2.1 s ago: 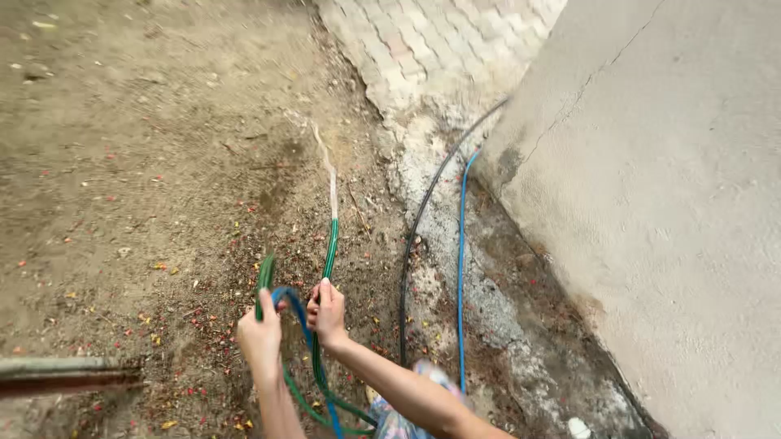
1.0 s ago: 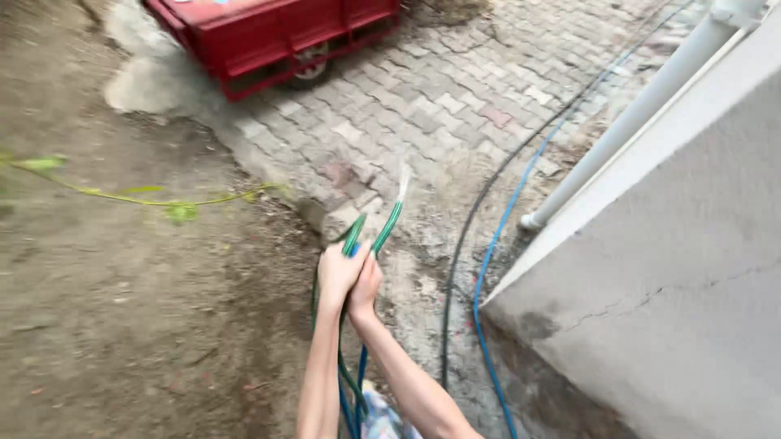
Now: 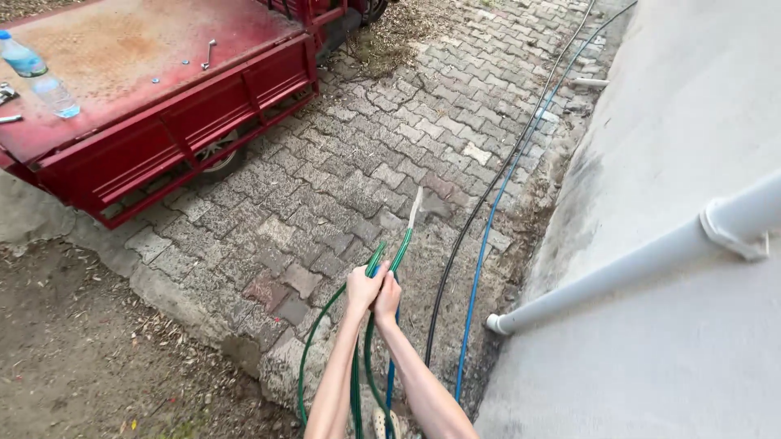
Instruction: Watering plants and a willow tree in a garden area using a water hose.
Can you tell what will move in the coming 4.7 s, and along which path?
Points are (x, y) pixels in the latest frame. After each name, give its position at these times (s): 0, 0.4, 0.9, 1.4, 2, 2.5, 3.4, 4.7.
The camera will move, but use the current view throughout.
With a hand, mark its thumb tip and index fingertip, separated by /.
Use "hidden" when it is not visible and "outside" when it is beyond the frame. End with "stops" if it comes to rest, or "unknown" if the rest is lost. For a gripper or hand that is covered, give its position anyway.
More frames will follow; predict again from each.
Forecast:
green and blue garden hose: (369, 341) (377, 310) (375, 248) (387, 231) (421, 207) (445, 150) (498, 55) outside
left hand: (387, 264)/(377, 279) (388, 251)/(383, 267) (366, 229)/(372, 248) (378, 207)/(384, 226) (418, 192)/(417, 209) (453, 122)/(451, 138) (520, 23)/(519, 36) outside
right hand: (391, 271)/(375, 280) (394, 264)/(381, 271) (384, 243)/(376, 254) (401, 233)/(392, 243) (428, 209)/(415, 217) (457, 129)/(450, 145) (522, 38)/(515, 52) outside

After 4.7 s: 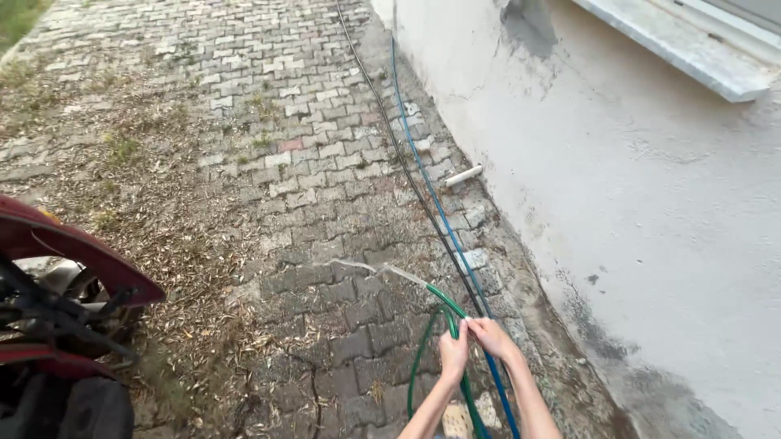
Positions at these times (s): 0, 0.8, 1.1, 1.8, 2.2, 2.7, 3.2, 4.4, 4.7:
green and blue garden hose: (467, 372) (435, 365) (434, 370) (380, 262) (343, 191) (288, 92) (235, 38) outside outside
left hand: (464, 318)/(467, 331) (422, 297)/(427, 310) (417, 300)/(420, 312) (376, 228)/(381, 241) (337, 149)/(342, 160) (284, 59)/(290, 68) (232, 5)/(238, 14) outside outside
right hand: (466, 316)/(470, 333) (426, 297)/(429, 314) (423, 305)/(426, 311) (388, 228)/(390, 246) (348, 153)/(350, 170) (290, 60)/(293, 75) (236, 6)/(239, 21) outside outside

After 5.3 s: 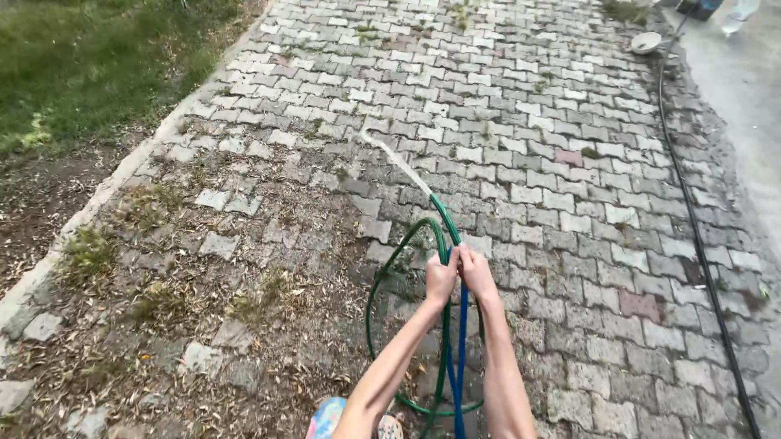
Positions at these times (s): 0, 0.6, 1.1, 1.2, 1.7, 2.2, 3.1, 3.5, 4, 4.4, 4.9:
green and blue garden hose: (449, 315) (356, 175) (299, 94) (288, 74) (246, 13) outside outside outside outside outside outside
left hand: (457, 248)/(459, 261) (360, 124)/(364, 136) (299, 44)/(303, 59) (290, 30)/(295, 42) outside outside outside outside outside outside outside
right hand: (461, 246)/(455, 261) (366, 128)/(367, 146) (308, 53)/(309, 70) (298, 33)/(297, 48) outside outside outside outside outside outside outside

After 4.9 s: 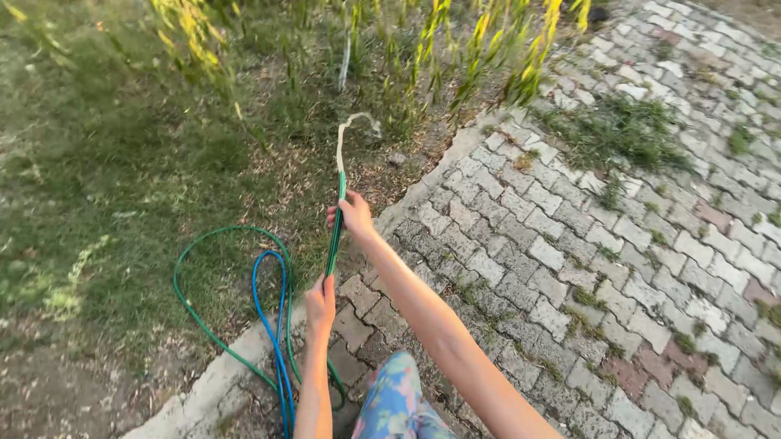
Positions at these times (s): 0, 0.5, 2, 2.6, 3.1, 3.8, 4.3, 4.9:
green and blue garden hose: (331, 262) (354, 212) (377, 188) (379, 182) (383, 177) (387, 187) (391, 189) (392, 192)
left hand: (331, 275)/(331, 279) (350, 232)/(356, 249) (357, 136)/(373, 152) (360, 130)/(375, 146) (364, 125)/(378, 146) (367, 131)/(385, 145) (372, 133)/(386, 154) (374, 137)/(387, 156)
right hand: (341, 200)/(342, 189) (356, 156)/(357, 148) (360, 123)/(358, 108) (363, 117)/(361, 102) (368, 115)/(366, 100) (365, 118)/(365, 108) (371, 121)/(369, 113) (372, 124)/(372, 115)

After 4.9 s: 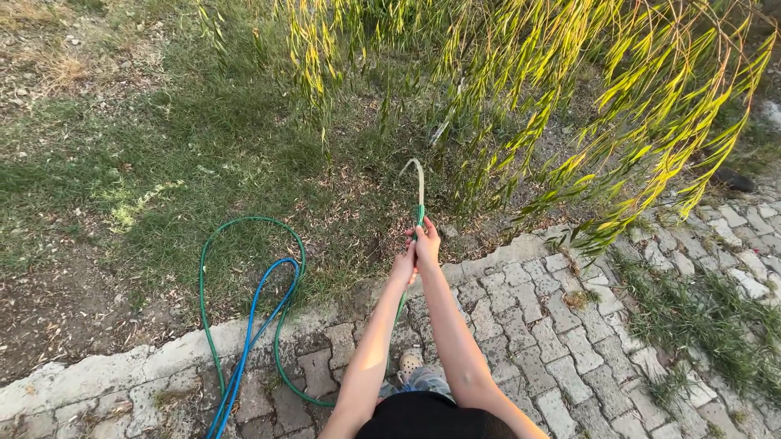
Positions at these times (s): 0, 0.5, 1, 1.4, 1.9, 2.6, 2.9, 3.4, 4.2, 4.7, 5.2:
green and blue garden hose: (404, 300) (396, 304) (414, 307) (400, 306) (406, 309) (407, 309) (407, 320) (416, 318) (431, 313) (416, 330) (432, 359)
left hand: (413, 239)/(416, 263) (408, 238)/(413, 260) (435, 245)/(433, 269) (408, 246)/(410, 272) (420, 243)/(420, 269) (423, 245)/(425, 269) (427, 259)/(425, 282) (434, 259)/(434, 283) (439, 264)/(445, 282) (412, 258)/(427, 275) (398, 277)/(405, 282)
right hand: (417, 225)/(423, 215) (413, 224)/(419, 213) (441, 231)/(448, 221) (411, 232)/(417, 220) (424, 231)/(430, 218) (430, 230)/(434, 223) (436, 226)/(429, 238) (429, 224)/(433, 231) (439, 236)/(444, 242) (416, 252)/(420, 258) (433, 279)/(437, 285)

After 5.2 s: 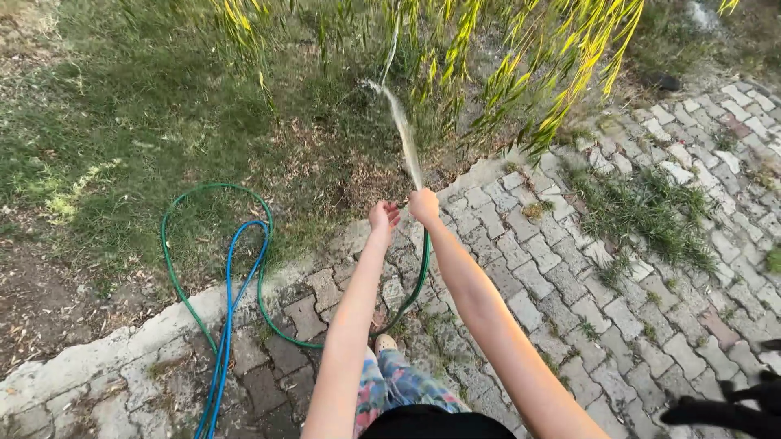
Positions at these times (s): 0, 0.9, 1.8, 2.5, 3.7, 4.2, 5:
green and blue garden hose: (425, 266) (379, 273) (375, 261) (406, 283) (375, 272) (416, 295) (423, 308)
left hand: (381, 197)/(388, 201) (372, 216)/(385, 223) (391, 197)/(396, 211) (419, 228)/(418, 240) (375, 208)/(382, 222) (396, 217)/(404, 215) (418, 238)/(423, 252)
right hand: (414, 193)/(418, 200) (377, 197)/(384, 201) (394, 164)/(397, 177) (409, 205)/(413, 206) (372, 181)/(374, 182) (408, 212)/(411, 218) (429, 223)/(428, 236)

